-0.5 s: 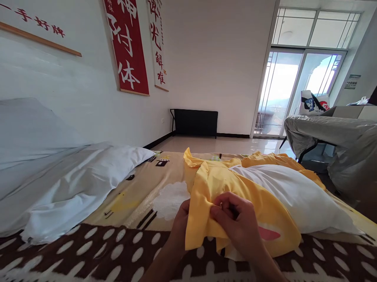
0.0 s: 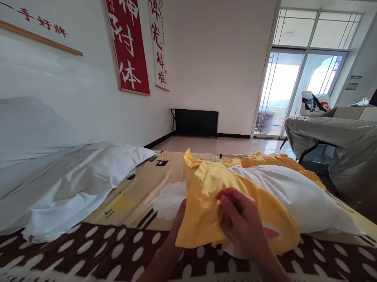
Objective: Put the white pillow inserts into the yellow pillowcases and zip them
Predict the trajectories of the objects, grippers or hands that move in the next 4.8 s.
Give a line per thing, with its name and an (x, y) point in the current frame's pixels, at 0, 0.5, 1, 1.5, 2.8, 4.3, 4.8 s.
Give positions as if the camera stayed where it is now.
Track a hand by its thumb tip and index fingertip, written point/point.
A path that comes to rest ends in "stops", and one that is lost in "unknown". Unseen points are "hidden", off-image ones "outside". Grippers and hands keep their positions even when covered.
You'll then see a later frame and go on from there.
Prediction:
yellow pillowcase with rabbit print: (227, 188) (236, 188) (241, 193) (237, 195) (206, 193) (184, 205) (179, 210)
right hand: (220, 199)/(214, 202) (211, 201)/(212, 205) (213, 196)/(213, 200) (206, 201)/(207, 205) (214, 199)/(213, 194) (235, 248)/(241, 247) (198, 217)/(199, 213)

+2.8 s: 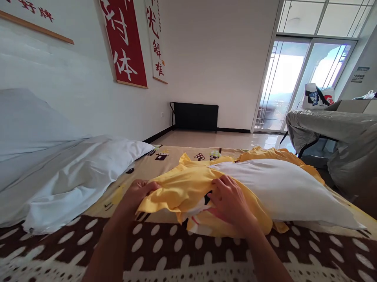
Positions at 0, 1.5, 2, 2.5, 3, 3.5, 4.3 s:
yellow pillowcase with rabbit print: (203, 188) (181, 200) (175, 204) (189, 204) (203, 188) (202, 189) (181, 208)
white pillow insert: (283, 190) (283, 190) (283, 190) (283, 190) (284, 203) (283, 204) (272, 209)
right hand: (211, 194)/(211, 188) (232, 241)/(238, 240) (194, 212)/(196, 208) (226, 204)/(235, 201) (232, 169)/(233, 171) (232, 171)/(233, 174) (221, 179)/(225, 183)

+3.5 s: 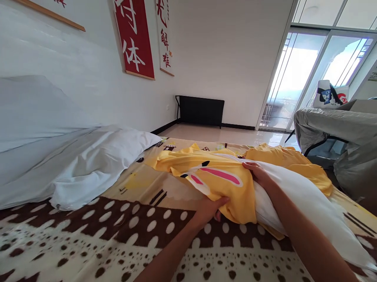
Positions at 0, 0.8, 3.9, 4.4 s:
yellow pillowcase with rabbit print: (212, 179) (193, 195) (187, 198) (189, 207)
white pillow insert: (292, 197) (281, 200) (288, 238) (288, 233)
left hand: (231, 198)/(223, 209) (249, 219)/(247, 246) (149, 167)/(151, 176) (126, 170)/(124, 187)
right hand: (241, 164)/(243, 167) (232, 170)/(235, 174) (228, 175)/(229, 181) (247, 166)/(247, 170)

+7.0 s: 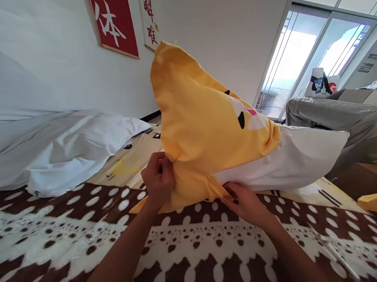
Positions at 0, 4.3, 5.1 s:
yellow pillowcase with rabbit print: (203, 133) (181, 154) (176, 164)
white pillow insert: (283, 161) (338, 205) (302, 196)
left hand: (167, 159)/(169, 163) (144, 161)/(140, 157) (111, 145)/(107, 139)
right hand: (223, 199)/(223, 196) (329, 131)/(328, 134) (262, 157)/(261, 145)

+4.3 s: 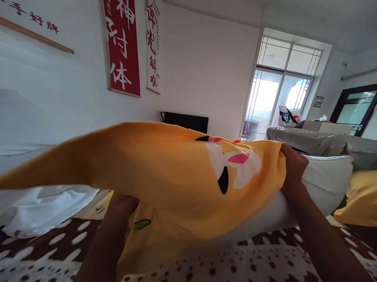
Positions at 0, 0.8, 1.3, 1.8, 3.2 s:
yellow pillowcase with rabbit print: (183, 176) (180, 183) (181, 190) (182, 196) (194, 189)
white pillow insert: (283, 202) (256, 195) (251, 218) (259, 217) (269, 212)
left hand: (153, 185)/(149, 182) (136, 172)/(130, 169) (136, 172)/(138, 172) (134, 171)/(135, 170) (145, 173)/(151, 170)
right hand: (276, 156)/(276, 157) (238, 175)/(233, 167) (254, 185)/(239, 172) (199, 161)/(215, 171) (245, 167)/(252, 172)

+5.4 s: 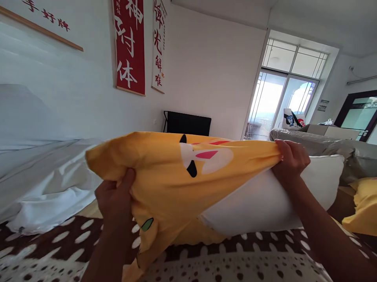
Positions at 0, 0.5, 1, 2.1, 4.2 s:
yellow pillowcase with rabbit print: (177, 179) (162, 180) (157, 177) (161, 186) (205, 183)
white pillow insert: (271, 200) (254, 203) (270, 198) (258, 196) (255, 237)
left hand: (135, 168)/(131, 170) (128, 167)/(124, 169) (180, 203)/(169, 195) (209, 221)/(217, 216) (218, 226)/(216, 213)
right hand: (278, 149)/(273, 142) (251, 173)/(241, 168) (230, 197)/(226, 199) (241, 158)/(239, 152) unknown

